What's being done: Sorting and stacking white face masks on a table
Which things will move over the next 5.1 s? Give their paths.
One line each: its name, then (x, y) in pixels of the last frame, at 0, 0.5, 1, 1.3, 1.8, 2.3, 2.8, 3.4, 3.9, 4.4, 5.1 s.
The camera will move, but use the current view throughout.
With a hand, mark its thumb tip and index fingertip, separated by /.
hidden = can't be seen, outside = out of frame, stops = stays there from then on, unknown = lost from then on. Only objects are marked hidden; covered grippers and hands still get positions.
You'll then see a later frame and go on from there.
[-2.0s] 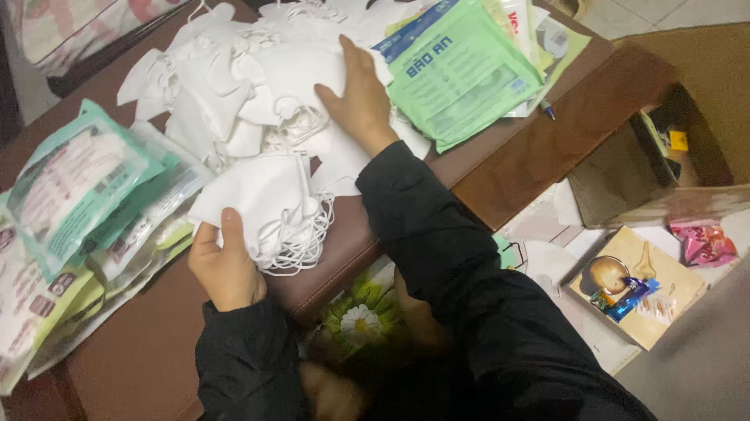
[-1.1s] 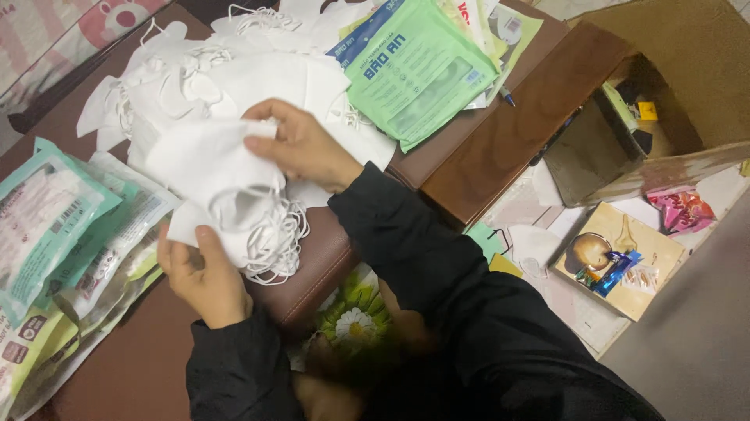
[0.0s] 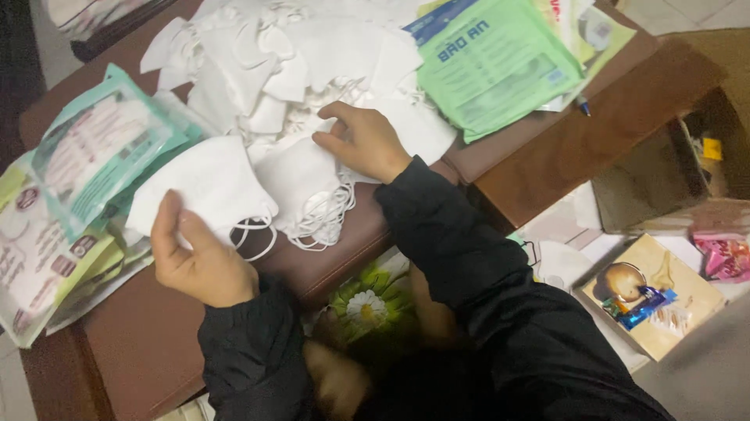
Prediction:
stack of white face masks: (202, 193) (211, 192) (211, 192) (214, 189) (257, 189) (272, 209) (273, 189) (278, 189) (277, 202) (277, 186) (273, 190)
stack of white face masks: (302, 191) (302, 188) (310, 192) (332, 137) (340, 113) stops
white face mask: hidden hidden hidden hidden (333, 110) (280, 172) (275, 183) hidden hidden hidden hidden
white face mask: hidden hidden hidden hidden hidden hidden (338, 107) (331, 103) (280, 179) (278, 181) hidden
white face mask: hidden hidden hidden hidden hidden hidden hidden hidden hidden (328, 112) (310, 109)
left hand: (186, 217)/(170, 198) (193, 212)/(184, 196) (194, 210)/(183, 195) (196, 210)/(186, 195) (237, 201)/(232, 185) (239, 182)/(254, 171) (250, 200)/(188, 179) (257, 198)/(254, 183) (242, 186)/(258, 180) (257, 195)/(218, 171) (252, 194)/(254, 180)
right hand: (317, 136)/(321, 116) (308, 167)/(314, 137) (301, 195)/(298, 140) (323, 133)/(332, 69) (359, 81)/(355, 77) (303, 134)/(306, 117) (365, 109)/(377, 68) (363, 85)/(363, 81) (300, 144)/(301, 130) (362, 116)/(366, 84) (341, 98)/(344, 86)

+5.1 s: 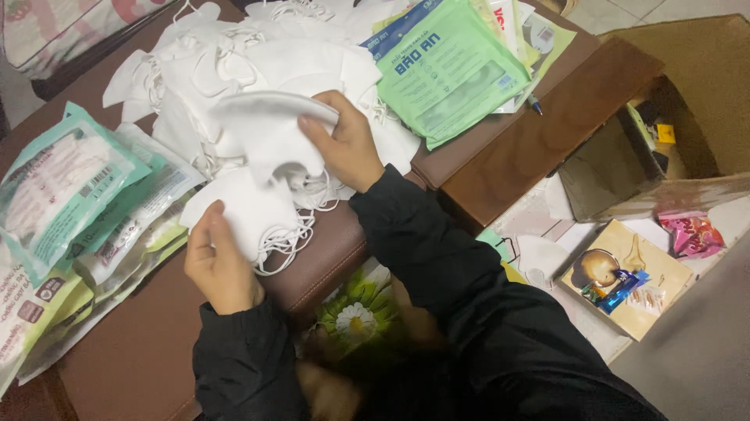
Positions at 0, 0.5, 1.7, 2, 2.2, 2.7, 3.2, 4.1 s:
white face mask: (272, 131) (242, 201) hidden hidden hidden hidden hidden hidden
white face mask: hidden (298, 120) (243, 198) (247, 207) hidden hidden hidden hidden
white face mask: hidden hidden hidden (290, 135) (290, 135) (294, 126) (259, 188) (246, 202)
left hand: (221, 220)/(223, 205) (228, 218)/(210, 206) (205, 210)/(223, 198) (231, 213)/(220, 208) (232, 214)/(223, 209) (228, 213)/(219, 209) (218, 208)/(219, 200) (223, 209)/(220, 199)
right hand: (301, 118)/(303, 106) (273, 160)/(274, 139) (266, 167)/(268, 154) (298, 138)/(299, 123) (327, 139)/(328, 110) (331, 96)/(332, 90) (278, 149)/(276, 137) (280, 163)/(270, 148)

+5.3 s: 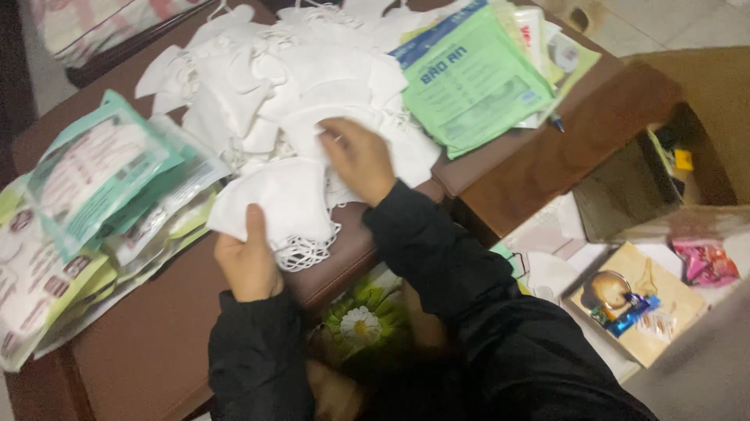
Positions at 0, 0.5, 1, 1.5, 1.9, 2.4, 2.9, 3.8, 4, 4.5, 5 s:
stack of white face masks: (275, 205) (287, 205) (272, 215) (253, 217) (241, 226) (263, 218) (269, 216) (280, 219) (283, 220) (251, 214) (231, 219)
white face mask: hidden (322, 139) (322, 139) (325, 127) (289, 182) (267, 211) (276, 210) hidden hidden hidden hidden
left hand: (255, 205)/(250, 199) (267, 206)/(258, 202) (266, 211)/(266, 202) (217, 215)/(244, 222) (217, 215)/(234, 208) (229, 217)/(242, 202) (219, 221)/(231, 206) (237, 217)/(253, 205) (230, 223)/(221, 204) (221, 220)/(222, 207) (189, 229)/(206, 219)
right hand: (324, 137)/(318, 123) (342, 145)/(343, 118) (349, 134)/(344, 108) (356, 107)/(357, 98) (314, 138)/(316, 132) (290, 173)/(288, 170) (300, 193)/(305, 160) (290, 186)/(294, 155) (293, 181)/(298, 159) (313, 155)/(310, 145) (307, 204)/(306, 184)

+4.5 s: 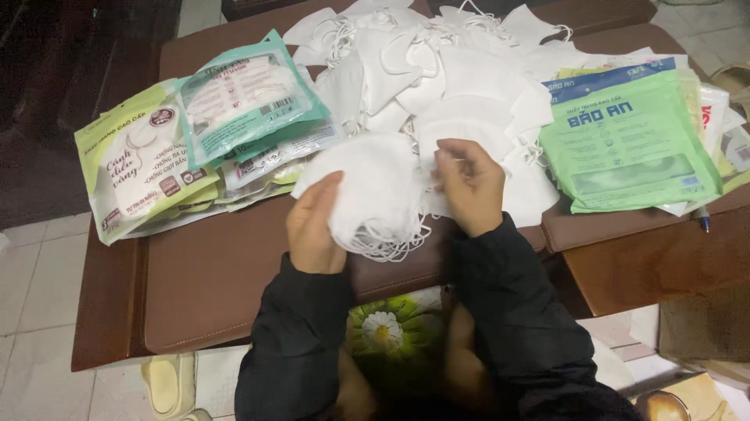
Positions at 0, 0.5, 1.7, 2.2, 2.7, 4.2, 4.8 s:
stack of white face masks: (363, 189) (343, 187) (339, 185) (324, 182) stops
white face mask: hidden hidden (405, 193) (401, 187) (392, 173) (329, 177) hidden
small bunch of white face masks: hidden (394, 218) (394, 218) (394, 218) (394, 218) (402, 195) (461, 144)
left hand: (337, 185)/(340, 172) (306, 181)/(322, 178) (321, 188)/(277, 159) (309, 189)/(310, 176) (333, 184)/(333, 177) (308, 192)/(310, 178) (312, 191)/(314, 177)
right hand: (440, 156)/(439, 145) (405, 199)/(410, 180) (403, 198)/(412, 167) (425, 168)/(433, 162) (438, 156)/(436, 151) (414, 180)/(422, 166) (507, 128)/(508, 109)

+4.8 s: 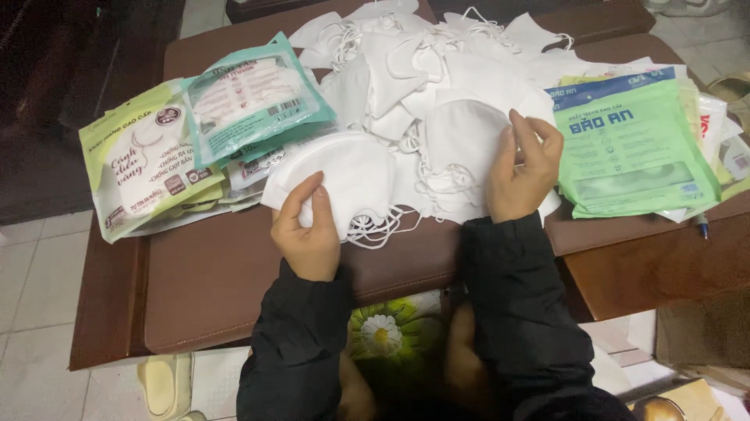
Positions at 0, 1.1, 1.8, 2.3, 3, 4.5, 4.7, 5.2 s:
stack of white face masks: (334, 184) (370, 197) (365, 196) (367, 199) (365, 194) (377, 202) (381, 203) (374, 207)
white face mask: hidden (472, 135) (476, 137) (369, 193) (365, 190) hidden hidden hidden
white face mask: hidden hidden hidden (471, 129) (459, 144) hidden hidden hidden
left hand: (316, 191)/(319, 178) (349, 191)/(343, 169) (349, 192)/(348, 178) (353, 192)/(345, 181) (349, 194)/(350, 178) (339, 186)/(337, 177) (347, 191)/(349, 171) (342, 193)/(339, 166)
right hand: (511, 131)/(513, 113) (489, 154)/(526, 118) (535, 130)/(538, 125) (421, 169)/(424, 157) (490, 149)/(501, 146) (394, 222)/(408, 205) (386, 233)/(397, 187) (381, 227)/(386, 199)

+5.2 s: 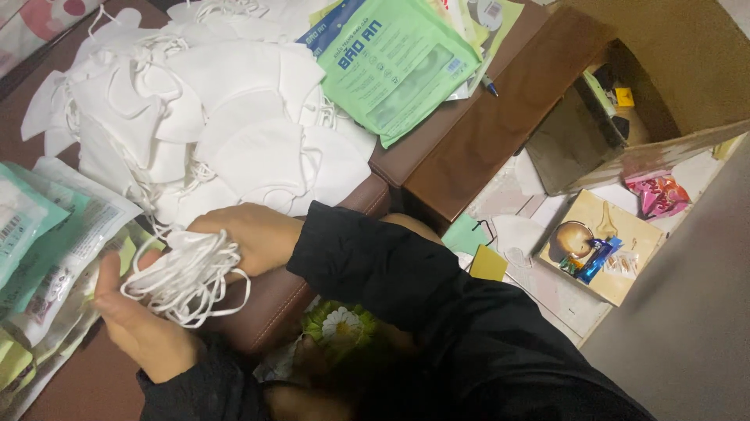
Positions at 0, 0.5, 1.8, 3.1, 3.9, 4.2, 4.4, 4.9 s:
stack of white face masks: (182, 271) (190, 273) (208, 272) (202, 275) (167, 273) stops
left hand: (102, 300)/(111, 257) (107, 309)/(118, 255) (238, 277)/(165, 235) (203, 276)/(164, 258) (145, 278)/(125, 255) (138, 278)/(150, 238) (136, 279)/(152, 237) (142, 279)/(142, 241)
right hand: (208, 282)/(196, 251) (211, 285)/(211, 258) (222, 285)/(231, 263) (212, 265)/(189, 232) (200, 243)/(169, 223) stops

